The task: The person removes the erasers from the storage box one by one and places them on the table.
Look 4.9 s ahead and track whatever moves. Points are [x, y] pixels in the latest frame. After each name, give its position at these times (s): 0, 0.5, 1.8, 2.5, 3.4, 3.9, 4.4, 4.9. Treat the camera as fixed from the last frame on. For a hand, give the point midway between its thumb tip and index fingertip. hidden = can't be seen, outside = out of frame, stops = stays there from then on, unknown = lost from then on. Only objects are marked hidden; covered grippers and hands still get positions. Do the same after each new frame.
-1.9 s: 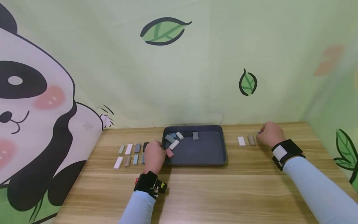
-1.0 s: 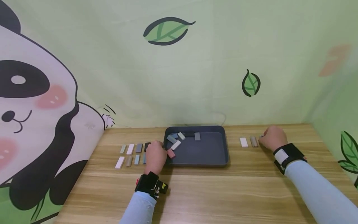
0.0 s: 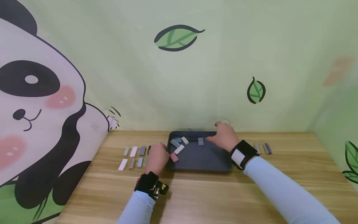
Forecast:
gray eraser: [201, 141] [201, 141] hidden [215, 142] [274, 137] [277, 142] [276, 144] [277, 146]
right hand: [207, 130] [194, 143] [197, 143] [213, 142] [266, 142] [270, 145] [269, 146] [259, 134]

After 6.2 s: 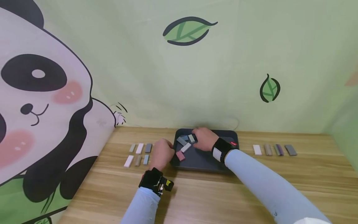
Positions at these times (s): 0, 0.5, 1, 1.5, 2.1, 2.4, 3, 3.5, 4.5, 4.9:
black eraser: hidden hidden hidden [202, 147] [218, 144] [240, 134] [285, 133] [303, 143] [304, 148] [304, 151]
right hand: [190, 137] [192, 137] [195, 142] [199, 145] [213, 142] [232, 133] [273, 132] [289, 141] [285, 135] [241, 127]

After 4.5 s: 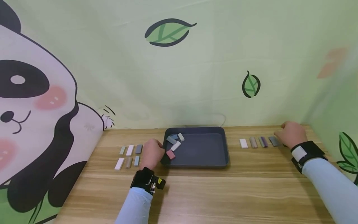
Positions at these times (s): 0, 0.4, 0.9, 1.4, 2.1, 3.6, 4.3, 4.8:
pale green eraser: [181, 137] [181, 137] [181, 137] [181, 137] hidden [211, 138] [258, 132] [294, 147]
right hand: [268, 129] [227, 123] [184, 142] [179, 136] [177, 138] [206, 136] [248, 130] [281, 145]

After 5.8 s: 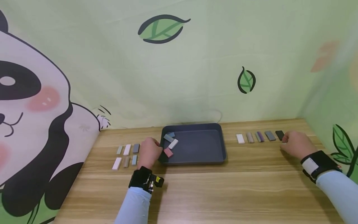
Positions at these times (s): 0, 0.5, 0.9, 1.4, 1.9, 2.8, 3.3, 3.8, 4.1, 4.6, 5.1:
white eraser: [173, 144] [173, 144] [173, 144] [173, 144] [173, 144] [177, 151] [182, 154] [199, 141] [220, 130] [254, 126] [275, 146]
right hand: [272, 141] [236, 127] [192, 130] [170, 140] [170, 147] [175, 148] [182, 150] [196, 140] [214, 130] [248, 129] [264, 138]

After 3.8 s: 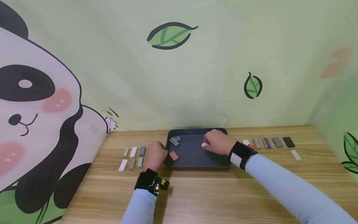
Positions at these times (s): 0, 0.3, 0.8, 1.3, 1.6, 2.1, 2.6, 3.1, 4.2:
white eraser: [205, 145] [226, 134] [261, 131] [283, 152] stops
right hand: [201, 144] [220, 135] [255, 134] [271, 143] [271, 145] [271, 147] [266, 142] [216, 132] [173, 151]

